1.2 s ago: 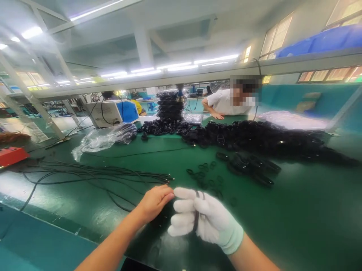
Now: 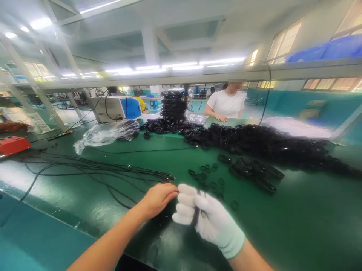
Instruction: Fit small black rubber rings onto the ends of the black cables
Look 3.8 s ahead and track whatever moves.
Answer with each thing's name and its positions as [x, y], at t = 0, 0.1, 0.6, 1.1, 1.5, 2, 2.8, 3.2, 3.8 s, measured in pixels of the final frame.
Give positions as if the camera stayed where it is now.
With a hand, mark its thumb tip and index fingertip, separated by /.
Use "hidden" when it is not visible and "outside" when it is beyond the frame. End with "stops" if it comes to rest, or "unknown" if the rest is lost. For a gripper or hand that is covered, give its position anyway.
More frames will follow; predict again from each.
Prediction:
black cable: [196, 214] [199, 207] [186, 230] [194, 212] [193, 209] [182, 230] [178, 225] [165, 239] [155, 253]
left hand: [176, 192]/[180, 197] [174, 193]/[177, 195] [178, 223]/[174, 221] [171, 206]/[174, 216] [183, 214]/[180, 225] [180, 211]/[177, 216] [170, 222]/[176, 214] [158, 253]/[165, 231] [152, 245]/[155, 238]
right hand: [197, 197]/[188, 192] [201, 189]/[192, 182] [181, 221]/[172, 218] [195, 196]/[186, 187] [190, 192]/[185, 186] [174, 224]/[165, 225] [173, 234]/[164, 247] unknown

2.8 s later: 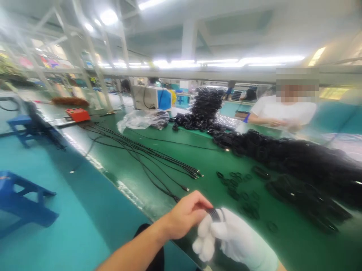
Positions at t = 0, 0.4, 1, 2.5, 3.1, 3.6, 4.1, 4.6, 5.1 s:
black cable: [215, 220] [202, 227] [200, 236] [217, 228] [224, 218] [224, 217] [234, 218] [241, 199] [245, 223]
small black rubber ring: hidden hidden hidden hidden hidden hidden [236, 189] [225, 195] hidden
left hand: [205, 214]/[211, 209] [195, 237]/[202, 220] [192, 228]/[196, 223] [205, 213]/[222, 220] [218, 209]/[217, 204] [216, 207]/[217, 211] [231, 192]/[231, 192] [227, 197]/[223, 200] [218, 222]/[217, 220]

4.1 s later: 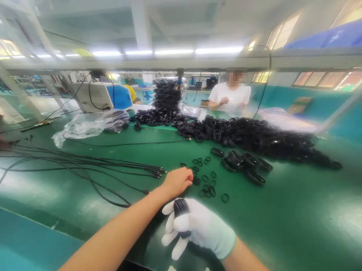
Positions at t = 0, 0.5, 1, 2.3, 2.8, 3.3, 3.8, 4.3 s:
black cable: [182, 215] [193, 189] [190, 216] [192, 208] [183, 212] [172, 206] [173, 205] [170, 208]
small black rubber ring: [193, 178] [179, 190] hidden hidden hidden hidden hidden hidden
left hand: [189, 182]/[190, 182] [180, 192]/[177, 196] [165, 227]/[167, 224] [174, 214]/[175, 219] [174, 199]/[187, 197] [173, 196]/[179, 188] [174, 203]/[170, 209] [164, 199]/[173, 194]
right hand: [175, 226]/[166, 212] [181, 189]/[186, 181] unknown

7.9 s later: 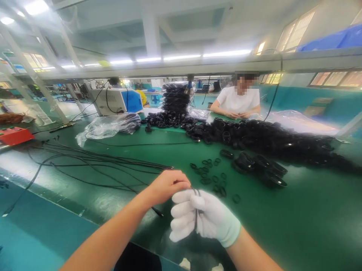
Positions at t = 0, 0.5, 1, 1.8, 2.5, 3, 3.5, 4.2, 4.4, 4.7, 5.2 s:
black cable: [196, 211] [194, 217] [197, 198] [197, 198] [181, 223] [191, 203] [185, 224] [180, 219] [179, 226] [180, 229] [182, 233]
left hand: [187, 185]/[188, 192] [191, 204]/[186, 203] [178, 215]/[179, 222] [174, 205]/[176, 211] unknown
right hand: [194, 198]/[181, 202] [192, 216]/[174, 220] [197, 182]/[188, 179] [199, 182]/[187, 176] [182, 206]/[175, 201] [190, 187]/[183, 181] [181, 223]/[170, 227] [178, 230]/[167, 241] [171, 240]/[162, 248] [145, 221]/[132, 222] [197, 224]/[186, 208]

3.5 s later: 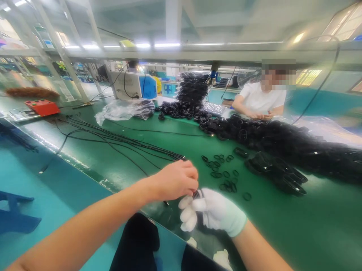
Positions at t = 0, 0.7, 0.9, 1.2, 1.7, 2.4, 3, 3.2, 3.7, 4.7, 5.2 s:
black cable: [199, 206] [194, 201] [193, 207] [195, 209] [199, 213] [200, 200] [195, 198] [200, 198] [244, 178] [229, 190] [220, 184]
small black rubber ring: hidden hidden hidden hidden hidden hidden hidden hidden [216, 171] [207, 193] hidden
left hand: [195, 192]/[191, 194] [188, 203]/[190, 194] [187, 206]/[190, 200] unknown
right hand: [196, 204]/[184, 206] [194, 210]/[181, 217] [190, 216]/[178, 221] [167, 195]/[153, 194] [217, 207]/[202, 192] [195, 204]/[183, 193] [185, 206]/[181, 203] [192, 200]/[187, 201] [241, 168]/[233, 167] [235, 204]/[219, 193] [214, 179]/[208, 177]

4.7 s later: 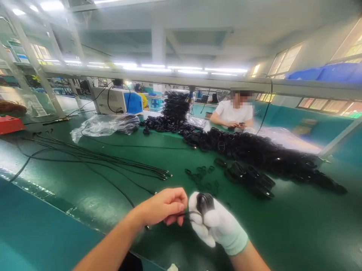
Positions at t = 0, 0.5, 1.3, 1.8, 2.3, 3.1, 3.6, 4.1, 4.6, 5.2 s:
black cable: [204, 204] [199, 199] [186, 204] [198, 207] [187, 201] [182, 207] [180, 202] [179, 205] [181, 207] [193, 194]
left hand: [184, 212]/[182, 213] [175, 217]/[182, 201] [176, 212]/[179, 216] [188, 199]/[188, 193] [181, 198]/[181, 197] [174, 197]/[184, 197] [182, 203]/[178, 206] [171, 200]/[181, 197] [172, 203]/[182, 191] [161, 187]/[163, 183]
right hand: [207, 219]/[195, 209] [193, 194]/[188, 192] [181, 216]/[179, 197] [197, 219]/[185, 196] [182, 207]/[182, 189] [180, 218]/[174, 198] [177, 212]/[175, 196] [176, 215]/[172, 197] [185, 196]/[167, 209] [195, 199]/[194, 187]

